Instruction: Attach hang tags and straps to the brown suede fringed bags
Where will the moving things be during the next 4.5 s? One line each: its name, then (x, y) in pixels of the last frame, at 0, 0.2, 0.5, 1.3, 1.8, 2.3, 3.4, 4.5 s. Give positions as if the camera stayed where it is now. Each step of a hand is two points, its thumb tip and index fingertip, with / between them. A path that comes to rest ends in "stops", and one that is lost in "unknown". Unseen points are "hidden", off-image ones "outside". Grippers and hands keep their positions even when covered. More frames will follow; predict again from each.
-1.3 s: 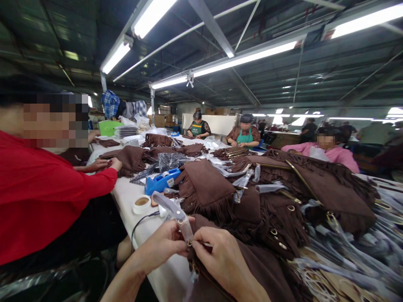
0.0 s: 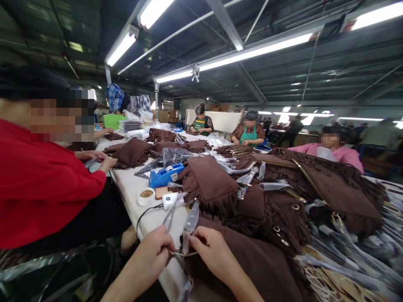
brown suede fringed bag: (252, 262) (245, 259) (245, 259) (245, 259) (245, 259) (245, 259) (245, 259) (240, 258)
kraft paper hang tag with string: hidden hidden hidden (181, 252) (181, 254) (180, 254) (186, 254) (139, 222)
left hand: (163, 251)/(173, 260) (162, 245)/(169, 244) (173, 239)/(176, 234) (183, 252)/(178, 257) (180, 253)/(179, 259) (176, 248)/(173, 254) (184, 261)/(192, 244) (144, 219)/(146, 221)
right hand: (193, 236)/(193, 249) (188, 243)/(183, 249) (180, 250)/(174, 257) (186, 243)/(186, 256) (185, 243)/(186, 257) (187, 244)/(189, 257) (195, 251)/(189, 258) (201, 274)/(192, 257)

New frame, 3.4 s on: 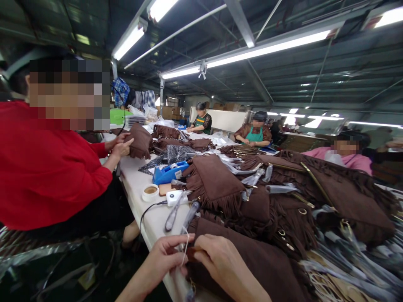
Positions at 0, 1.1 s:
brown suede fringed bag: (255, 262) (243, 258)
kraft paper hang tag with string: (190, 252) (144, 217)
left hand: (189, 258)/(197, 242) (151, 214)/(152, 217)
right hand: (199, 249)/(193, 255) (204, 271)/(195, 254)

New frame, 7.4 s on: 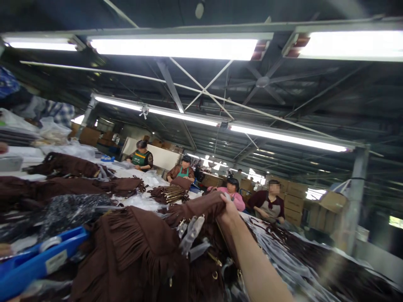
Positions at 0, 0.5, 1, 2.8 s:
brown suede fringed bag: (203, 210) (236, 227) outside outside
right hand: (215, 191)/(212, 192) (262, 198)/(257, 194) outside outside

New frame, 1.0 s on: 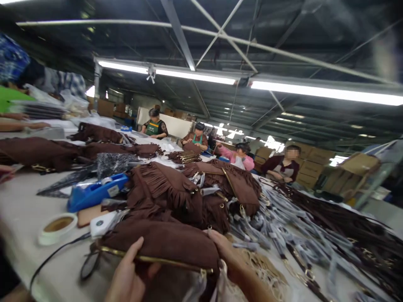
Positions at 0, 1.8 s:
brown suede fringed bag: (161, 247) (163, 266)
right hand: (208, 227)/(202, 229) (191, 285)/(192, 296)

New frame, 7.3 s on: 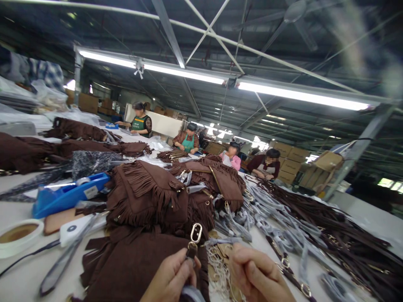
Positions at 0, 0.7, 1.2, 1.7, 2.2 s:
coiled plastic-wrapped strap with gold clasp: (191, 293) (191, 295) (197, 300) outside outside
left hand: (198, 256)/(200, 270) (199, 262)/(197, 283) (202, 286)/(209, 288) (206, 259)/(202, 280) (205, 255)/(207, 270)
right hand: (246, 262)/(230, 263) (221, 262)/(212, 250) (209, 273)/(198, 254) (209, 279)/(197, 264) (226, 279)/(213, 266)

